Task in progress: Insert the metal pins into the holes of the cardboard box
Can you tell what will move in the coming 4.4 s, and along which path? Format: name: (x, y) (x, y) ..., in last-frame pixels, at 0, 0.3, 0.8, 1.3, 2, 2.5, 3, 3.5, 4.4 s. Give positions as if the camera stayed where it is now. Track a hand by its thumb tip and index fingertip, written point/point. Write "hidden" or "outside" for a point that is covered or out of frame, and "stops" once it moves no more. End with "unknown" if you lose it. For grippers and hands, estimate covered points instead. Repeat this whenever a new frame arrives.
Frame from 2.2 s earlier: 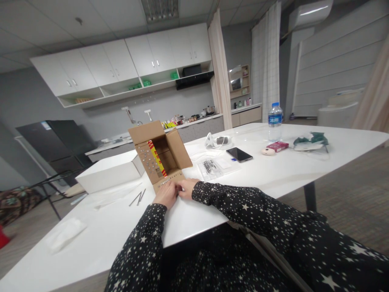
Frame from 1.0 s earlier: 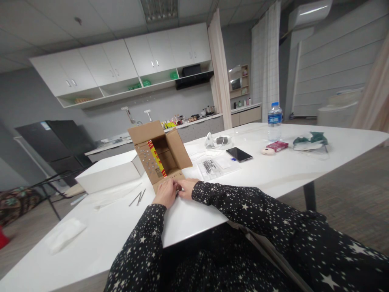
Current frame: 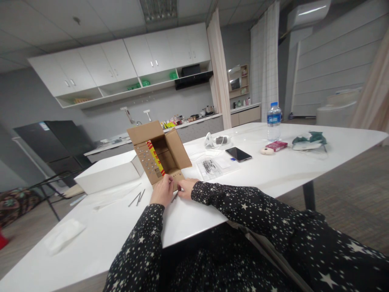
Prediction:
left hand: (172, 183)/(173, 181) (171, 182)/(172, 181) (170, 179)/(171, 177) (169, 180)/(171, 177) (169, 180)/(170, 177) (169, 180)/(171, 177) (171, 180)/(172, 177) (170, 180)/(171, 178) (170, 178)/(169, 172)

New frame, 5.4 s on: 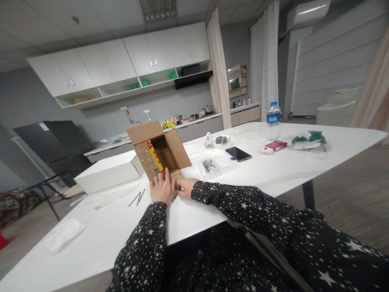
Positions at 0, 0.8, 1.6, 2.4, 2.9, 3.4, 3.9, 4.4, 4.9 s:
metal pin: (175, 196) (175, 196) (175, 196) hidden hidden hidden (178, 190) (177, 190) (177, 187)
left hand: (175, 179)/(167, 168) (175, 181)/(169, 171) (173, 181)/(169, 175) (176, 189)/(174, 193) (176, 191)/(173, 197) (177, 191)/(174, 197) (177, 192)/(176, 195) stops

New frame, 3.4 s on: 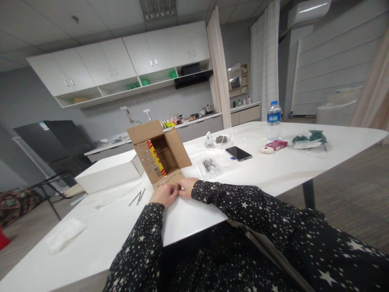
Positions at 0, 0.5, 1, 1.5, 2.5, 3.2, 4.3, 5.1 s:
metal pin: hidden (177, 190) (177, 190) (176, 187) hidden (173, 181) stops
left hand: (176, 190)/(173, 196) (177, 192)/(176, 195) (177, 192)/(175, 194) (176, 190)/(175, 192) (177, 188)/(176, 189) (173, 181)/(173, 181) (173, 181)/(175, 178) (174, 180)/(175, 177)

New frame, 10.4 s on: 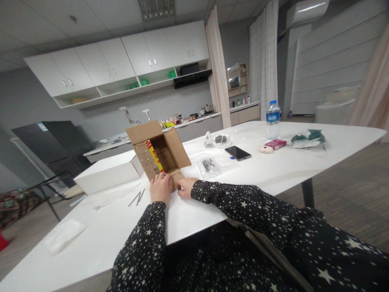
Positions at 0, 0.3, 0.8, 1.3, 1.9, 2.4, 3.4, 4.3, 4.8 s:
left hand: (171, 178)/(171, 178) (175, 180)/(175, 179) (175, 188)/(178, 190) (175, 191)/(179, 191) (176, 189)/(179, 189) (176, 188)/(177, 189) (174, 184)/(174, 185) (174, 186)/(176, 185) (175, 183)/(176, 182)

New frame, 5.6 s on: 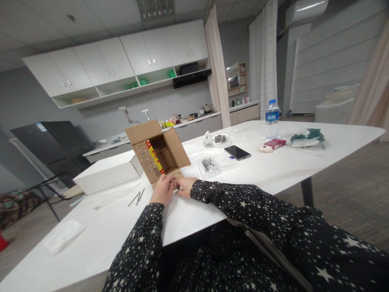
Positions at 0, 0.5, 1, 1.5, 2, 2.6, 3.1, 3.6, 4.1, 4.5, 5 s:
left hand: (173, 181)/(175, 179) (174, 180)/(176, 179) (175, 181)/(176, 184) (175, 182)/(174, 188) (173, 180)/(174, 179) (173, 179)/(174, 177) (174, 179)/(175, 177) (174, 180)/(177, 177) (173, 179)/(175, 177) (173, 180)/(175, 176) (173, 177)/(174, 173)

